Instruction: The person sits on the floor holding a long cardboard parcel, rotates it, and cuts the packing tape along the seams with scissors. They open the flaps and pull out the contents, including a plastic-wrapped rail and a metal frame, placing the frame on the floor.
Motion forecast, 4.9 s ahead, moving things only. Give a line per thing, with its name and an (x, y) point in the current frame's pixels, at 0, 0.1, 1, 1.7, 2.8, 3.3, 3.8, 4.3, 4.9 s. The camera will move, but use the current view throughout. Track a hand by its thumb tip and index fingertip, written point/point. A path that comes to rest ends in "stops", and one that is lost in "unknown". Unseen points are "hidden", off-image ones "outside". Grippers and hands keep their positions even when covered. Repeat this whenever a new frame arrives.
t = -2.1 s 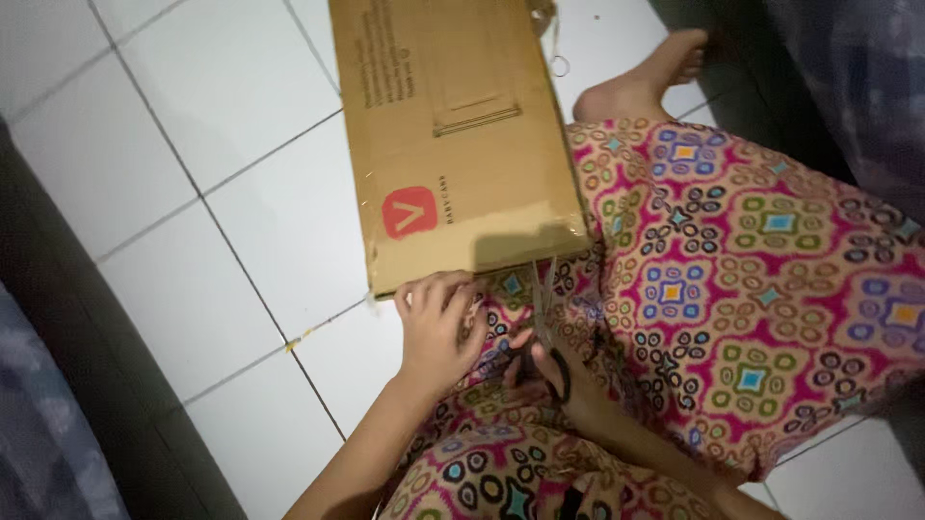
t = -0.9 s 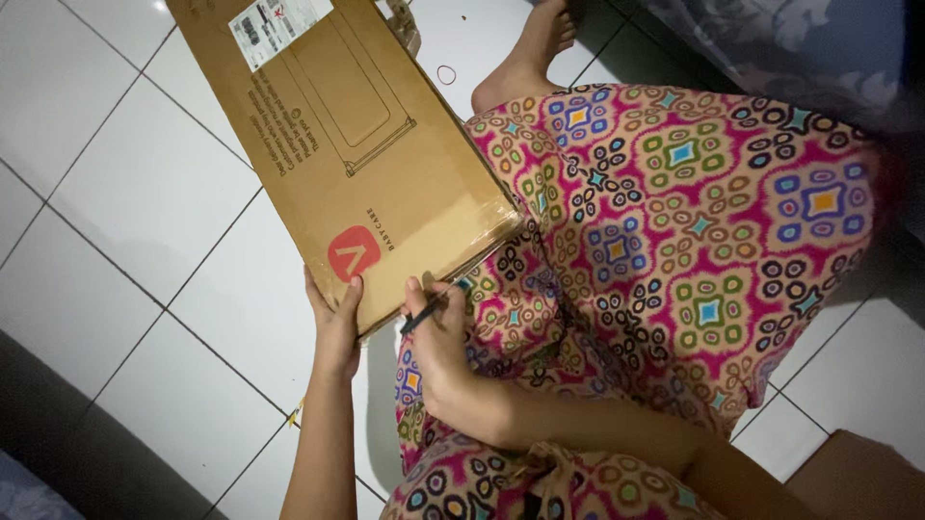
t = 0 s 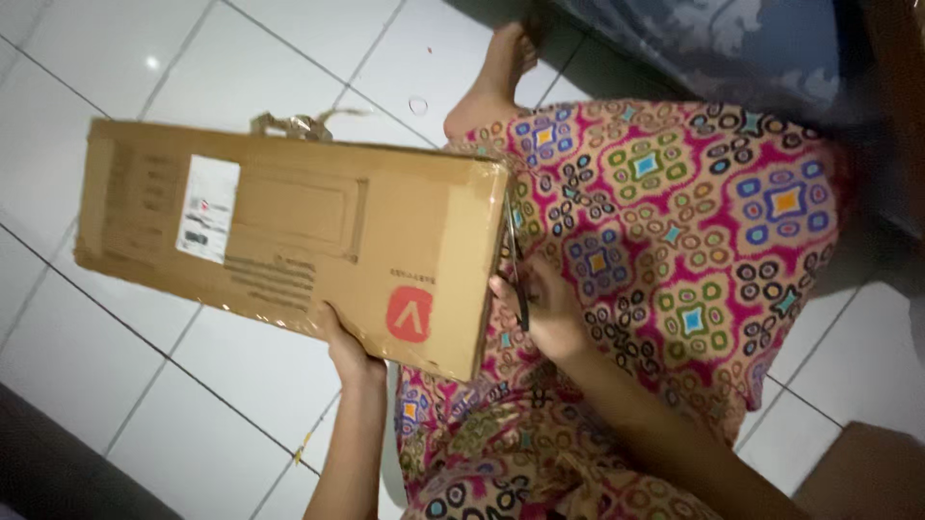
long cardboard parcel: (282, 231) (286, 232) (283, 246) (283, 249) (280, 245) (277, 242) (271, 251) (278, 253) (282, 240)
black-handled scissors: (519, 274) (516, 269) (514, 231) (518, 239) (503, 207) (510, 198) (523, 188) (536, 186) (528, 135)
left hand: (320, 308)/(342, 287) (331, 304)/(352, 292) (351, 303)/(370, 289) (441, 247)/(388, 215) (486, 185)/(456, 130) (487, 180)/(456, 127) (498, 195)/(453, 135) (493, 191)/(454, 136) (489, 166)/(466, 141)
right hand: (495, 284)/(510, 285) (495, 276)/(508, 278) (493, 236)/(531, 245) (498, 249)/(535, 265) (483, 213)/(522, 229) (491, 193)/(498, 217) (527, 220)/(552, 212) (560, 223)/(560, 190) (506, 155)/(530, 125)

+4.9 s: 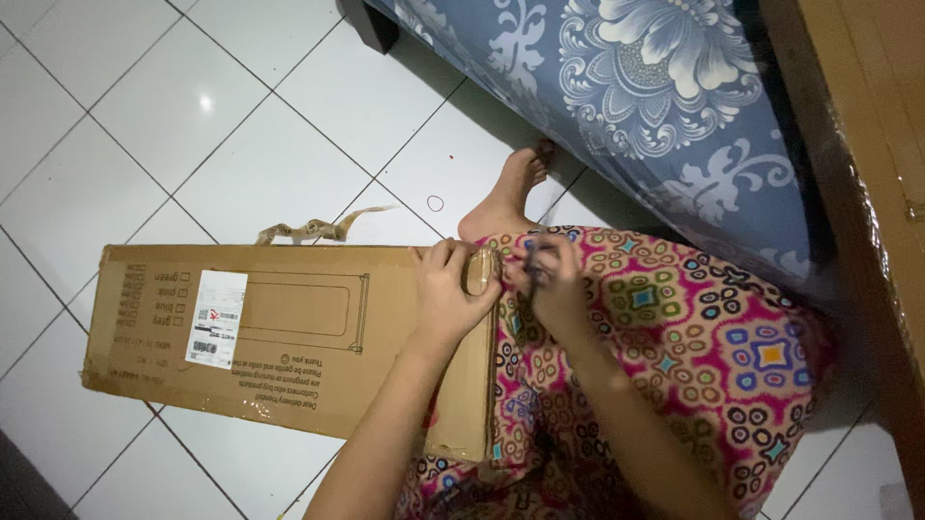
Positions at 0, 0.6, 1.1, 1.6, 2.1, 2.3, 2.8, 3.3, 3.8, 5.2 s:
long cardboard parcel: (289, 335) (282, 329) (277, 337) (279, 346) (277, 344) (276, 346) (285, 331) (212, 339) (228, 342) (223, 340)
black-handled scissors: (532, 253) (506, 240) (528, 242) (529, 267) (525, 263) (517, 277) (503, 295) (424, 332) (351, 332) (267, 289)
left hand: (493, 279)/(474, 253) (493, 285)/(478, 256) (492, 293)/(487, 254) (514, 313)/(498, 276) (500, 318)/(490, 282) (371, 345)/(322, 335) (279, 398)/(295, 391) (197, 415)/(200, 425) (215, 424)/(220, 432) (220, 425)/(230, 434)
right hand: (510, 269)/(535, 244) (493, 261)/(514, 237) (507, 263)/(528, 240) (512, 296)/(532, 270) (506, 290)/(522, 277) (508, 290)/(528, 284) (520, 306)/(513, 296) (418, 353)/(429, 331) (342, 348)/(355, 343) (248, 293)/(283, 303)

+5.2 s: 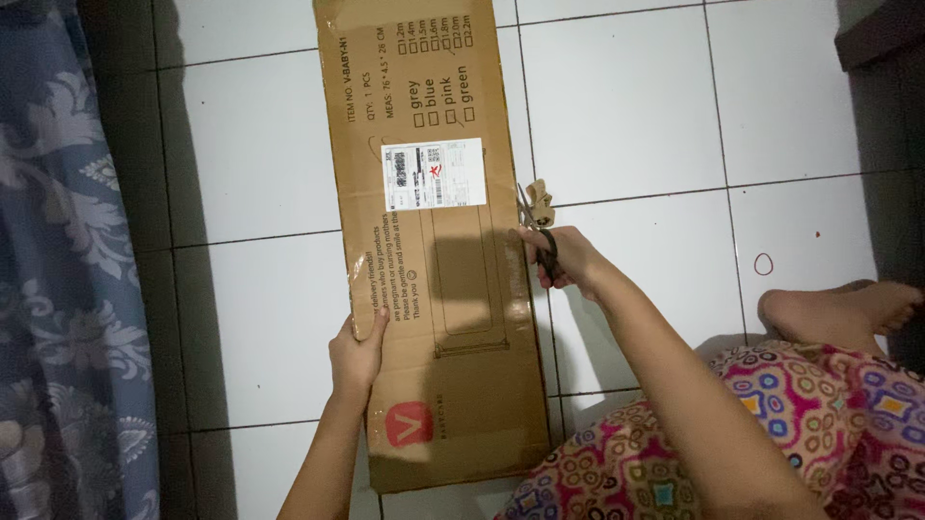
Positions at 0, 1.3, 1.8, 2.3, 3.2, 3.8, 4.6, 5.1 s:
long cardboard parcel: (434, 231) (425, 227) (458, 234) (504, 236) (505, 189) (498, 186) (494, 181) (492, 189)
black-handled scissors: (538, 238) (521, 219) (566, 275) (608, 337) (629, 258) (620, 235) (573, 262) (577, 287)
left hand: (386, 310)/(372, 314) (384, 309)/(373, 314) (395, 297)/(375, 296) (459, 281)/(404, 237) (455, 282)/(448, 226) (450, 272)/(449, 225) stops
right hand: (521, 227)/(538, 262) (541, 238)/(543, 234) (570, 295)/(577, 296) (597, 364)/(624, 364) (662, 275)/(643, 248) (629, 259)/(635, 250) (602, 277)/(604, 260) (593, 311)/(600, 314)

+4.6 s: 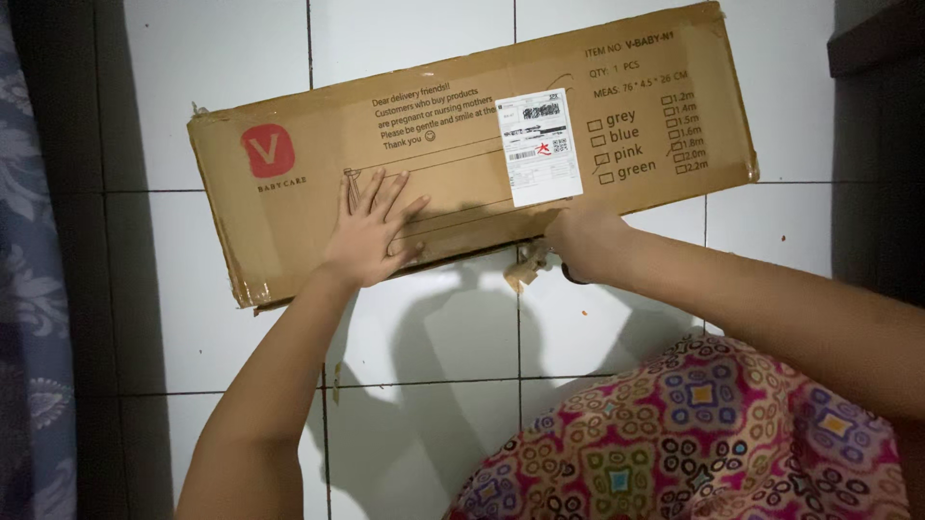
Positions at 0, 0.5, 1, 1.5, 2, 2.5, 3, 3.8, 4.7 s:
long cardboard parcel: (477, 156) (474, 164) (487, 219) (501, 238) (497, 244) (496, 241) (490, 246) stops
black-handled scissors: (549, 248) (551, 274) (600, 316) (607, 298) (603, 283) (590, 271) (599, 282) (598, 283) (598, 273)
left hand: (422, 249)/(426, 196) (427, 246)/(428, 194) (473, 314)/(459, 266) (527, 327)/(520, 284) (533, 327)/(525, 278) (526, 328)/(520, 280) (527, 329)/(516, 282) (524, 329)/(515, 284) (524, 334)/(513, 290)
right hand: (577, 265)/(581, 249) (565, 299)/(571, 303) (587, 335)/(611, 336) (606, 291)/(582, 314) (591, 265)/(581, 291) (575, 252)/(582, 285) (585, 270)/(580, 290) (590, 263)/(583, 291) (588, 260)/(577, 285)

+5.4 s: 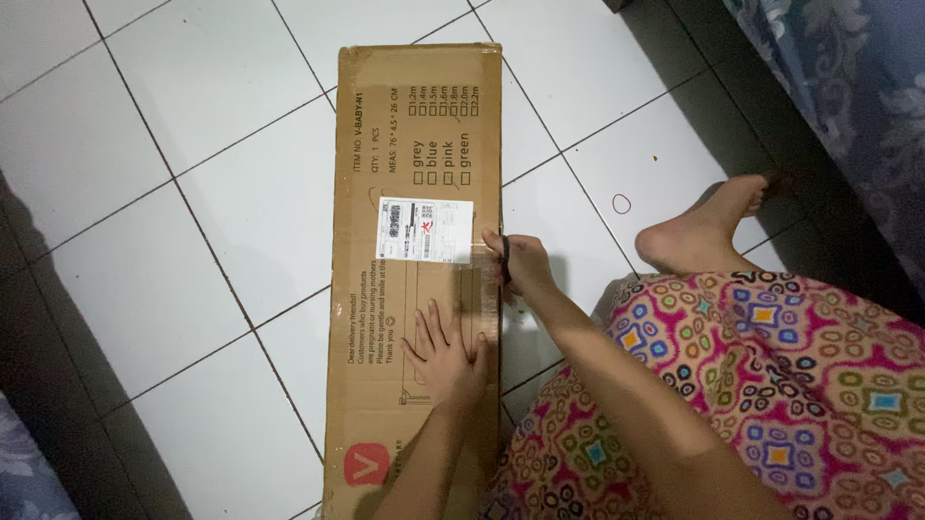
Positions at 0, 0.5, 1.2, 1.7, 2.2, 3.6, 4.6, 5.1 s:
black-handled scissors: (504, 246) (501, 223) (501, 222) (492, 220) (502, 216) (500, 196) (511, 155) (506, 186)
right hand: (485, 232)/(494, 261) (484, 208)/(495, 236) (481, 224)/(502, 244) (470, 204)/(484, 231) (483, 215)/(499, 236) (481, 182)/(494, 213) (491, 149)/(501, 178) (489, 170)/(500, 198)

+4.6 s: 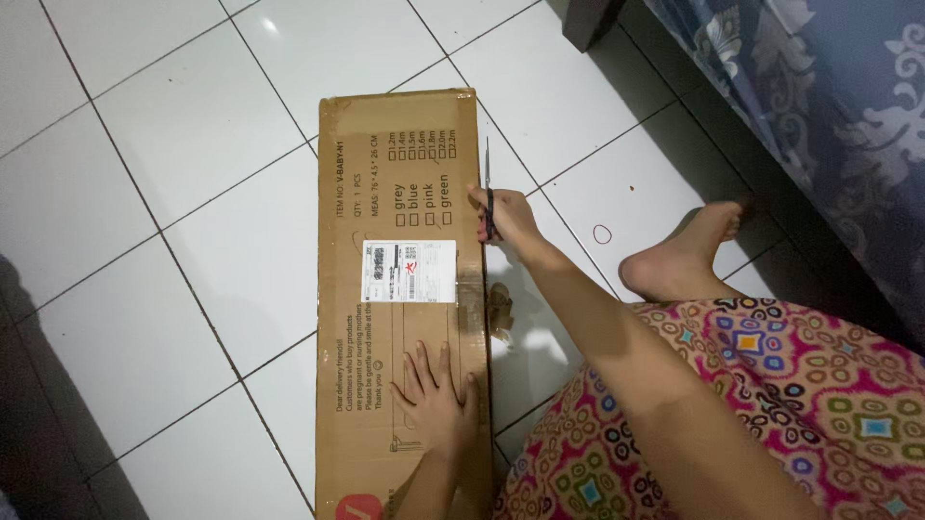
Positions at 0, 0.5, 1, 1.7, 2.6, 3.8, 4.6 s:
black-handled scissors: (488, 191) (486, 220) (486, 214) (487, 203) (503, 141) (493, 180) (483, 176)
left hand: (469, 376)/(441, 345) (470, 377)/(442, 345) (472, 372)/(442, 343) (478, 309)/(457, 275) stops
right hand: (469, 186)/(480, 213) (468, 206)/(481, 232) (466, 205)/(479, 229) (469, 189)/(480, 217) (490, 135)/(500, 164) (475, 171)/(487, 197) (465, 167)/(483, 191)

